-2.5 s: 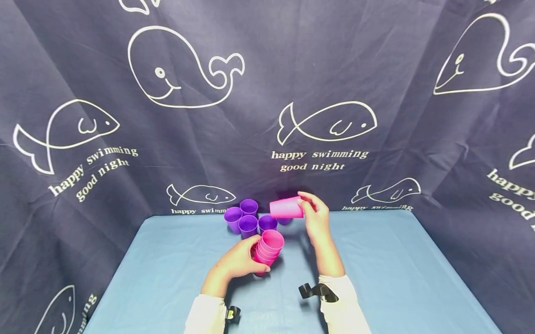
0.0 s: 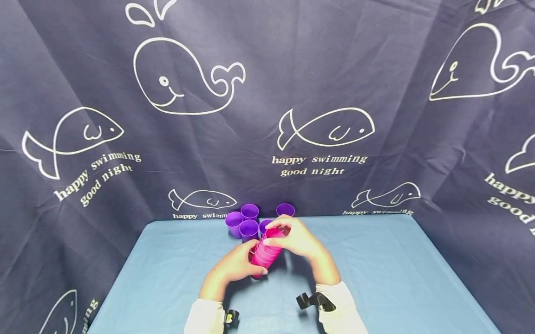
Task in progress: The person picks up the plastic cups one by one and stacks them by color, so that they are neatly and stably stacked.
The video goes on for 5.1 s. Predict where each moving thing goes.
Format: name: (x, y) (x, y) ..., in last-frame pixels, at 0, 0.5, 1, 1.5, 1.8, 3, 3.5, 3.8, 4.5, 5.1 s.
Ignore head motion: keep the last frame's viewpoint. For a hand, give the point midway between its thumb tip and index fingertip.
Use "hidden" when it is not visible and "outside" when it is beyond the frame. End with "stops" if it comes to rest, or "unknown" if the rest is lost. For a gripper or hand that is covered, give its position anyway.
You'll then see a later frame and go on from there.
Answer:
stack of pink cups: (262, 259) (261, 259) (260, 259) (258, 260) (252, 257) (242, 257) (242, 256) (242, 256) (246, 257) (246, 257)
pink plastic cup: (271, 242) (269, 243) (266, 243) (262, 243) (254, 244) (240, 244) (240, 243) (241, 243) stops
purple plastic cup: (264, 226) (264, 226) (264, 226) hidden hidden (271, 232) (270, 233) (273, 236) (280, 240) (282, 239)
left hand: (271, 262) (269, 263) (272, 258) (271, 256) (264, 255) (255, 257) (246, 266) (246, 280) (255, 297) (284, 287)
right hand: (271, 237) (268, 239) (262, 242) (259, 241) (264, 233) (275, 235) (275, 242) (278, 243) (287, 243) (289, 245)

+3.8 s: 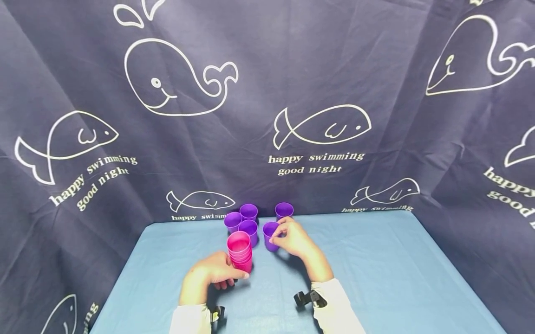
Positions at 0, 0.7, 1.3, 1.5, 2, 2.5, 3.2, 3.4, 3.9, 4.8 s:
purple plastic cup: (271, 236) (277, 240) (278, 240) (281, 240) (283, 240) (280, 244) (284, 248) (285, 251) (285, 251) (283, 247)
purple plastic cup: (284, 211) (284, 211) (284, 211) (284, 211) (284, 211) (284, 211) (284, 211) (284, 214) (286, 218) (297, 216)
left hand: (245, 281) (254, 298) (283, 287) (288, 269) (288, 245) (289, 243) (292, 248) (293, 251) (293, 253) (289, 245)
right hand: (277, 242) (285, 243) (287, 244) (290, 243) (293, 244) (293, 250) (297, 217) (295, 220) (293, 228) (301, 209)

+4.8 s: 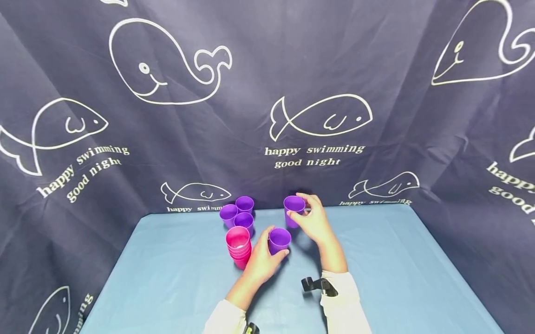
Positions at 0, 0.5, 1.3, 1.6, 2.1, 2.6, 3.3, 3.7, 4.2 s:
purple plastic cup: (293, 211) (294, 210) (284, 220) (283, 225) (281, 229) (278, 232) (277, 236) stops
right hand: (298, 203) (300, 204) (289, 214) (287, 221) (286, 226) (281, 232) (280, 239) (280, 237) (276, 213)

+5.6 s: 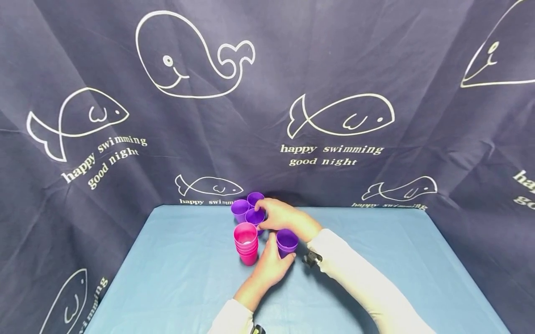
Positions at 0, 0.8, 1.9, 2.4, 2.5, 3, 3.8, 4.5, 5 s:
purple plastic cup: (255, 218) (263, 219) (292, 209) (295, 220) (295, 220) (296, 225) (295, 230) (293, 237) (291, 236)
right hand: (262, 220) (274, 224) (295, 201) (298, 212) (297, 213) (300, 219) (297, 229) (294, 239) (290, 227)

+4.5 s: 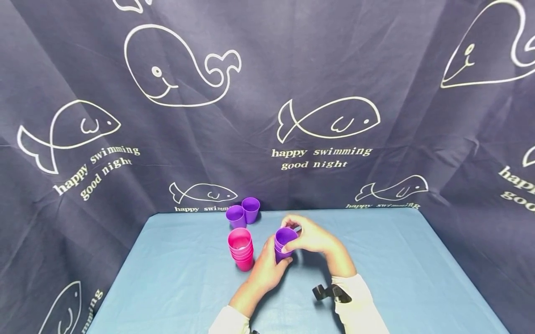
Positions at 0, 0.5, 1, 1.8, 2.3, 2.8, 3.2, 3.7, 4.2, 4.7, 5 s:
purple plastic cup: (251, 210) (251, 210) (251, 210) (251, 210) (252, 209) (254, 210) (261, 210) (273, 199) (281, 202) (288, 207) (293, 208)
right hand: (288, 242) (284, 230) (282, 216) (270, 209) (267, 214) (268, 215) (274, 214) (284, 206) (293, 206) (299, 211) (303, 206)

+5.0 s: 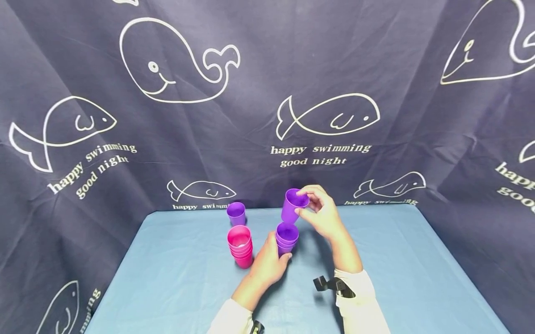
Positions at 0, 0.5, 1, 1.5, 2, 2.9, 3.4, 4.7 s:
purple plastic cup: (285, 249) (285, 245) (283, 245) (282, 246) (281, 246) (282, 248) (281, 249) (276, 258)
purple plastic cup: (286, 244) (286, 240) (283, 241) (282, 241) (282, 242) (283, 245) (282, 245) (276, 254)
purple plastic cup: (287, 235) (287, 233) (285, 235) (284, 237) (283, 238) (283, 240) (283, 241) (276, 249)
purple plastic cup: (293, 206) (297, 209) (294, 216) (291, 221) (290, 225) (287, 231) (287, 230) (275, 240)
right hand: (302, 203) (303, 203) (299, 211) (296, 219) (295, 225) (291, 231) (290, 232) (267, 208)

